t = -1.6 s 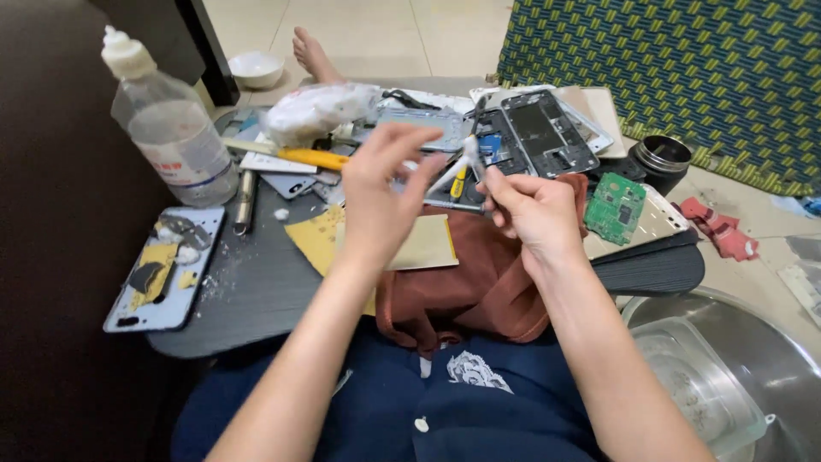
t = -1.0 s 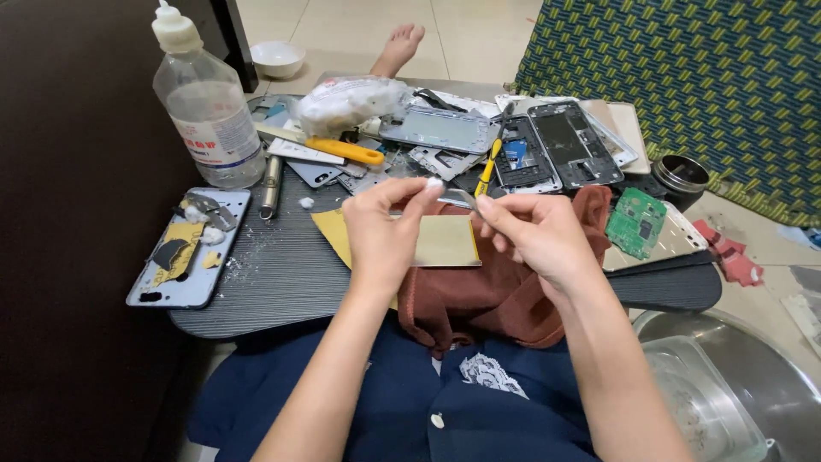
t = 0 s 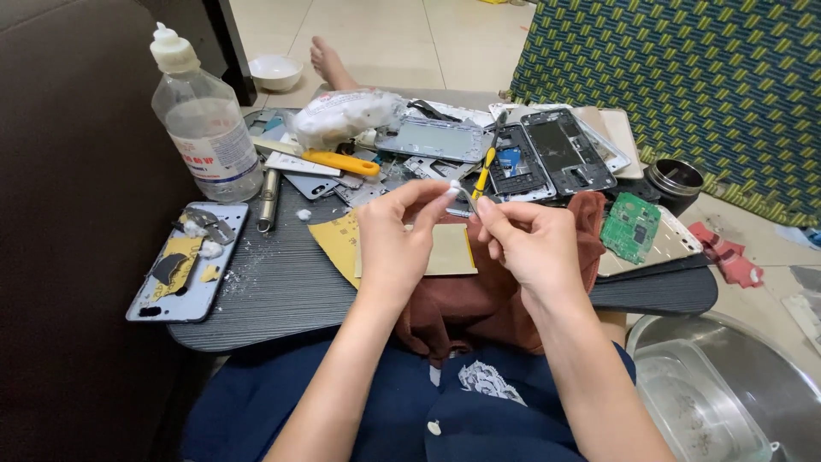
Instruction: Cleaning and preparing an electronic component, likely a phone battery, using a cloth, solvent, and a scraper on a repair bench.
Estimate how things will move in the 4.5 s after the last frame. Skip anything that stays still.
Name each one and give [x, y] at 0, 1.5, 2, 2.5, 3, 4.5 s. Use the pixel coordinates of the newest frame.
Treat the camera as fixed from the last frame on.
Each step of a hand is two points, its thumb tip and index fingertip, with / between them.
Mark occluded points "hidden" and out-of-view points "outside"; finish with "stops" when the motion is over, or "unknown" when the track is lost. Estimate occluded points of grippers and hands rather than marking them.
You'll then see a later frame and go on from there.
metal tweezers: [472, 203] [467, 200] [473, 222] [473, 199] [470, 215] [459, 215]
small white cotton ball: [454, 186] [450, 190] [453, 195] [436, 187] [448, 187] [440, 192]
left hand: [443, 198]/[450, 185] [446, 201]/[452, 194] [454, 202]/[462, 179] [439, 191]/[434, 186] [450, 195]/[442, 182] [438, 193]/[428, 178]
right hand: [479, 196]/[474, 224] [474, 197]/[471, 208] [472, 205]/[465, 231] [480, 194]/[473, 212] [476, 198]/[467, 222] [466, 202]/[456, 227]

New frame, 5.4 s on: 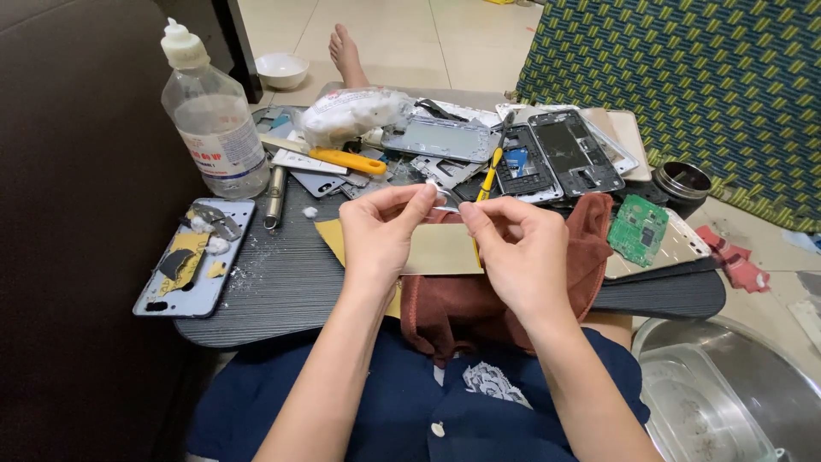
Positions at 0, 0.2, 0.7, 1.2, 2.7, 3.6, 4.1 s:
metal tweezers: [458, 201] [458, 202] [461, 203] [458, 203] [480, 188] [477, 195] [475, 196]
small white cotton ball: [432, 186] [435, 186] [435, 189] [432, 191] [465, 181] [462, 187] [460, 188]
clear plastic solvent bottle: [216, 127] [216, 127] [216, 127] [216, 127] [198, 98] [296, 132] [288, 140]
left hand: [434, 188]/[431, 186] [438, 189]/[435, 186] [439, 192]/[437, 190] [437, 194]/[435, 190] [260, 124]/[172, 108] [329, 131]/[289, 129] [232, 142]/[293, 120]
right hand: [468, 203]/[462, 215] [469, 204]/[464, 218] [473, 204]/[468, 210] [467, 208]/[460, 216] [489, 202]/[483, 202] [482, 202]/[475, 207] [480, 204]/[474, 209]

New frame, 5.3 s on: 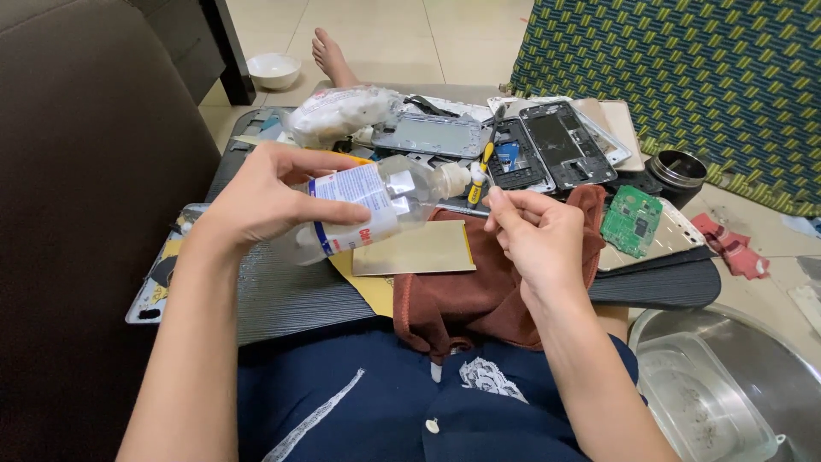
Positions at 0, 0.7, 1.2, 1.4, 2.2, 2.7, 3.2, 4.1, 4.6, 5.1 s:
metal tweezers: [493, 186] [494, 191] [517, 191] [515, 191] [523, 197] [521, 197] [527, 226] stops
small white cotton ball: [478, 173] [482, 178] [508, 173] [506, 177] [514, 179] [514, 179] [523, 186] [526, 179] stops
clear plastic solvent bottle: [372, 205] [370, 198] [398, 182] [394, 188] [416, 167] [419, 160] [447, 153] [436, 162] [438, 157] [439, 151]
left hand: [365, 220]/[356, 169] [373, 212]/[361, 163] [401, 186]/[395, 150] [399, 191]/[389, 156] [426, 173]/[421, 133] [433, 161]/[424, 125] [466, 154]/[450, 128] [439, 160]/[432, 131] [446, 152]/[437, 123] [457, 147]/[441, 121]
right hand: [494, 190]/[487, 198] [497, 196]/[488, 205] [521, 194]/[510, 201] [518, 195]/[508, 205] [525, 195]/[513, 206] stops

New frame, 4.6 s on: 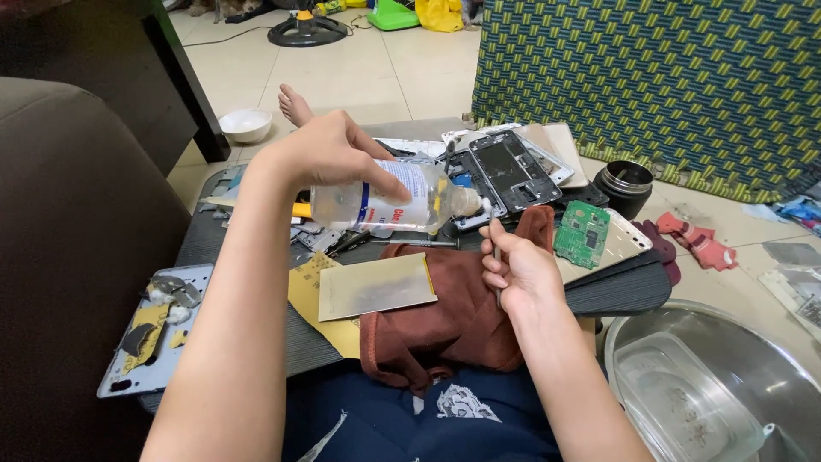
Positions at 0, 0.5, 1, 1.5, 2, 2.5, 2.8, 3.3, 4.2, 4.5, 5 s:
metal tweezers: [495, 246] [494, 245] [495, 245] [494, 244] [493, 237] [492, 220] [521, 209] [460, 230] [435, 240] [423, 233] [407, 234]
small white cotton ball: [486, 204] [485, 205] [485, 204] [484, 209] [483, 201] [483, 204] [512, 197] [447, 219] [417, 232] [407, 224] [387, 222]
clear plastic solvent bottle: [394, 198] [395, 192] [395, 173] [397, 173] [341, 185] [155, 177] [171, 181] [146, 199] [156, 195] [151, 202] [151, 202]
left hand: [398, 193]/[390, 166] [408, 187]/[394, 163] [421, 176]/[407, 152] [423, 177]/[404, 160] [336, 177]/[331, 155] [194, 191]/[123, 170] [221, 198]/[139, 174] [226, 219]/[108, 215] [187, 244]/[137, 218] [309, 226]/[316, 233] [408, 236]/[408, 232]
right hand: [492, 218]/[483, 231] [491, 218]/[483, 231] [491, 218]/[483, 231] [489, 221]/[483, 234] [490, 216]/[480, 229] [497, 223]/[487, 229] [526, 211]/[517, 224] [467, 238]/[460, 236] [440, 248]/[436, 246] [428, 235]/[423, 240] [421, 244]/[422, 223]

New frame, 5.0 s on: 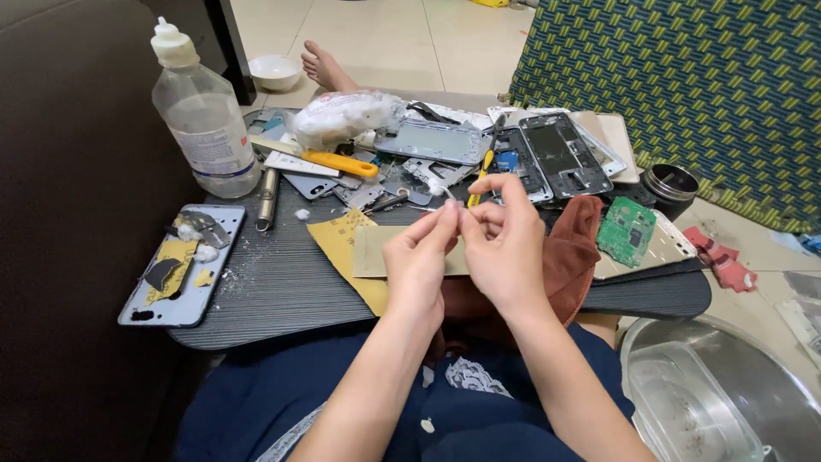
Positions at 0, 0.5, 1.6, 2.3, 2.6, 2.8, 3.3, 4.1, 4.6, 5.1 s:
metal tweezers: [454, 201] [437, 209] [431, 204] [421, 202] [421, 208] [421, 208] [423, 206] [489, 220] [487, 234] [483, 244]
small white cotton ball: [436, 186] [385, 178] [364, 174] [360, 176] [364, 182] [364, 183] [366, 182] [421, 192] [435, 232] [430, 234]
thin rectangular silvery panel: [380, 252] [380, 252] [380, 252] [380, 252] [380, 252] [380, 252] [380, 252] [380, 252] [408, 251] [418, 252]
left hand: [457, 203]/[454, 200] [408, 187]/[417, 182] [386, 183]/[394, 178] [382, 180]/[391, 177] [383, 186]/[392, 184] [383, 188]/[392, 184] [386, 185]/[394, 183] [452, 199]/[450, 199] [441, 273]/[390, 202] [444, 280]/[402, 215]
right hand: [467, 214]/[473, 192] [428, 234]/[456, 200] [484, 254]/[487, 255] [457, 243]/[465, 227] [465, 242]/[465, 239] [465, 242]/[470, 239] [468, 237]/[485, 250] [465, 173]/[453, 234] [460, 208]/[474, 259] [453, 217]/[468, 264]

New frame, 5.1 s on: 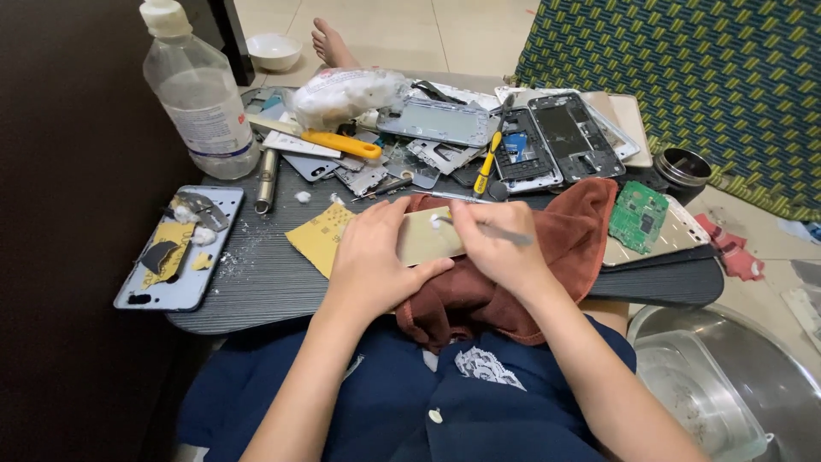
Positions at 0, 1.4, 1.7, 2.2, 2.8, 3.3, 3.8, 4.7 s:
metal tweezers: [490, 230] [579, 204] [521, 185] [523, 192] [520, 196] [520, 194] [521, 195] [514, 165]
small white cotton ball: [436, 219] [527, 172] [487, 163] [488, 169] [485, 172] [484, 172] [482, 173] [471, 129]
reddish-brown cloth: [480, 285] [474, 280] [458, 272] [458, 273] [452, 273] [452, 273] [452, 273] [435, 257]
thin rectangular silvery panel: [423, 237] [487, 246] [454, 236] [454, 236] [454, 236] [454, 236] [454, 236] [434, 217]
yellow sandpaper sheet: [317, 240] [317, 240] [317, 240] [322, 234] [309, 111] [287, 146] [273, 95] [269, 113]
left hand: [449, 266]/[406, 200] [402, 175]/[391, 178] [336, 176]/[315, 184] [283, 199]/[264, 209] [280, 119]/[272, 87] [291, 213]/[282, 224] [251, 128]/[248, 123] [344, 160]/[328, 165]
right hand: [459, 202]/[475, 250] [569, 163]/[544, 206] [515, 151]/[501, 198] [518, 157]/[503, 202] [511, 161]/[502, 198] [514, 162]/[494, 199] [511, 160]/[493, 197] [498, 121]/[488, 176]

